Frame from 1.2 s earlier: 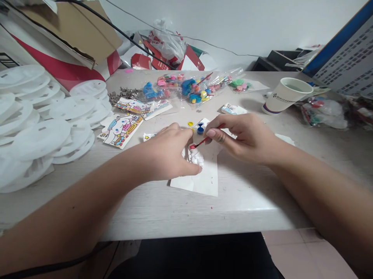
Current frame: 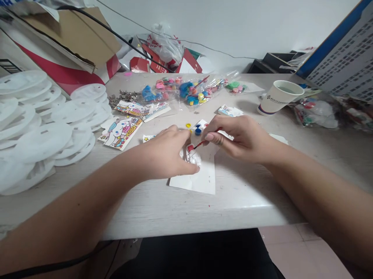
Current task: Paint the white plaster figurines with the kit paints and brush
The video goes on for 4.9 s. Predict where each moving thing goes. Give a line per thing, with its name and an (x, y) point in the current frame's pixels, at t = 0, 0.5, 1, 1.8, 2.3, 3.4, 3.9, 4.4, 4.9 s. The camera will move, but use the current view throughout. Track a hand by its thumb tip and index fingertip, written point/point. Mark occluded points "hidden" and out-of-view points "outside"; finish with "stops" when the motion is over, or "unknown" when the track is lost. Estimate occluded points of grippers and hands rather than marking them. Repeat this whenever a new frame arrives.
white plaster figurine: (193, 156) (192, 152) (201, 149) (214, 136) (215, 132) (213, 132) (214, 130) (216, 130) (219, 126)
thin red paintbrush: (202, 142) (218, 124) (217, 120) (248, 99) (238, 106) (235, 112) (243, 107) (252, 103) (261, 100)
left hand: (198, 168)/(187, 152) (198, 165)/(188, 146) (206, 163)/(198, 145) (217, 150)/(213, 124) (215, 145)/(209, 114) (212, 146)/(201, 123) (213, 147)/(204, 121) (220, 149)/(212, 117) (222, 150)/(223, 107)
right hand: (206, 141)/(202, 143) (217, 126)/(213, 128) (218, 116)/(216, 122) (274, 73)/(254, 96) (272, 89)/(254, 100) (259, 105)/(245, 109) (275, 99)/(254, 106) (296, 89)/(270, 102) (308, 84)/(280, 98)

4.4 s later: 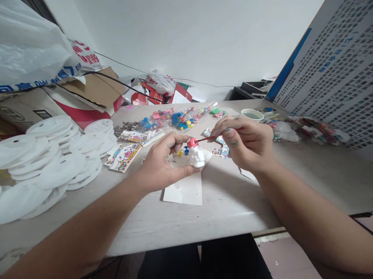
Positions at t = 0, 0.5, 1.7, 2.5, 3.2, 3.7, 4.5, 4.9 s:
white plaster figurine: (195, 153) (195, 151) (193, 160) (193, 161) (192, 146) (188, 148) (190, 152) (186, 150)
thin red paintbrush: (207, 139) (211, 138) (200, 149) (205, 142) (199, 128) (211, 120) (203, 140) (199, 143)
left hand: (199, 167)/(192, 144) (199, 168)/(196, 138) (196, 172)/(187, 154) (193, 170)/(187, 156) (194, 160)/(189, 136) (200, 156)/(198, 133) (197, 158)/(191, 146) (197, 155)/(186, 144)
right hand: (226, 132)/(216, 138) (230, 130)/(220, 136) (214, 144)/(205, 149) (222, 131)/(213, 139) (198, 157)/(201, 142) (194, 156)/(199, 142) (221, 124)/(205, 138) (216, 135)/(201, 145)

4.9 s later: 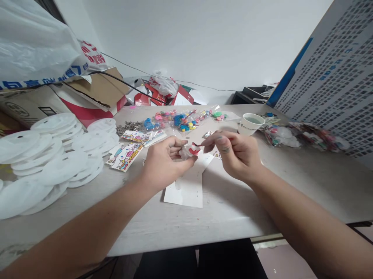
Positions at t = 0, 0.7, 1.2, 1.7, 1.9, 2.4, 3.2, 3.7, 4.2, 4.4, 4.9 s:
white plaster figurine: (189, 152) (188, 148) (187, 147) (188, 147) (187, 147) (186, 148) (174, 139) (182, 140) (188, 145) stops
left hand: (199, 157)/(188, 146) (198, 155)/(186, 144) (197, 153)/(186, 143) (198, 153)/(188, 142) (197, 154)/(189, 144) (197, 155)/(187, 146) (185, 145)/(174, 137) (189, 147)/(182, 135) (195, 151)/(188, 139) stops
right hand: (220, 138)/(205, 148) (223, 147)/(208, 149) (222, 145)/(208, 151) (216, 148)/(203, 148) (218, 148)/(206, 149) (217, 149)/(202, 150) (206, 141)/(203, 147) (205, 139)/(201, 146) (222, 143)/(207, 146) (222, 144)/(208, 147) (217, 146)/(203, 148)

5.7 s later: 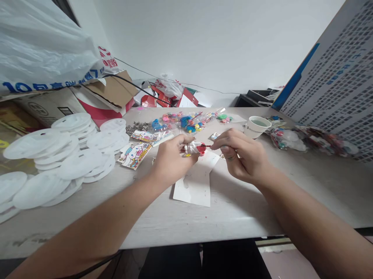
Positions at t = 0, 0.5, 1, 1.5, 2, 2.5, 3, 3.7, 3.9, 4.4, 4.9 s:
white plaster figurine: (196, 148) (197, 150) (197, 149) (197, 147) (198, 146) (198, 142) (200, 142) (200, 143) (202, 147) (203, 153) (204, 159)
thin red paintbrush: (209, 146) (208, 147) (212, 145) (214, 143) (217, 142) (215, 145) (213, 138) (214, 139) (228, 132) (237, 125) (214, 145)
left hand: (200, 154)/(196, 141) (192, 152)/(198, 139) (191, 152)/(199, 139) (198, 151)/(197, 138) (206, 150)/(197, 139) (208, 150)/(201, 141) (212, 150)/(205, 143) (212, 151)/(210, 144) (211, 151)/(214, 149) (208, 162)/(203, 140) (213, 170)/(205, 144)
right hand: (222, 150)/(213, 152) (222, 144)/(212, 150) (224, 141)/(214, 147) (232, 138)/(220, 142) (234, 140)/(221, 143) (234, 143)/(220, 145) (227, 147)/(216, 144) (232, 144)/(220, 144) (252, 133)/(236, 134) (264, 122)/(242, 124) (224, 137)/(215, 146)

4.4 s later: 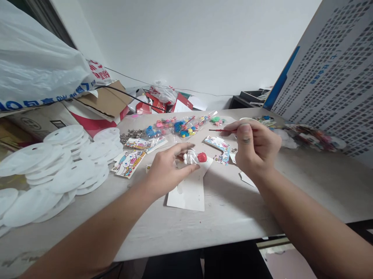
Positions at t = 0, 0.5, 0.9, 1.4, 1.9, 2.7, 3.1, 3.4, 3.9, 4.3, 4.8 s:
white plaster figurine: (194, 158) (196, 164) (196, 161) (194, 156) (183, 148) (188, 152) (189, 154) (189, 154) (191, 152) stops
thin red paintbrush: (221, 130) (202, 151) (205, 152) (206, 149) (201, 151) (198, 144) (196, 148) (195, 149) (203, 145) stops
left hand: (199, 166)/(194, 145) (204, 174)/(197, 149) (204, 166)/(196, 146) (196, 160)/(195, 153) (187, 152)/(182, 148) (190, 156)/(189, 150) (193, 158)/(191, 153) (192, 158)/(190, 153) (195, 156)/(191, 149) stops
right hand: (244, 126)/(226, 129) (210, 142)/(203, 151) (209, 144)/(203, 151) (215, 136)/(208, 146) (201, 146)/(199, 153) (211, 136)/(202, 141) (204, 145)/(197, 149) (205, 146)/(198, 149) (215, 140)/(207, 144) stops

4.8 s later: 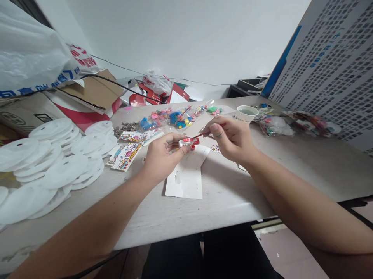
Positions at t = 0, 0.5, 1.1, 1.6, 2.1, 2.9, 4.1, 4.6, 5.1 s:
white plaster figurine: (188, 142) (186, 142) (185, 140) (186, 140) (185, 138) (186, 140) (187, 140) (177, 134) (180, 137)
left hand: (192, 147)/(189, 139) (192, 146)/(188, 139) (193, 145)/(188, 138) (191, 145)/(186, 138) (189, 144)/(185, 135) (191, 143)/(187, 138) (192, 143)/(189, 140) (181, 137)/(176, 135) (184, 139)/(180, 137)
right hand: (210, 128)/(203, 134) (205, 136)/(199, 140) (204, 138)/(197, 142) (207, 133)/(200, 138) (208, 130)/(201, 137) (209, 133)/(202, 136) (212, 131)/(203, 135) (200, 133)/(197, 139) (202, 132)/(198, 137)

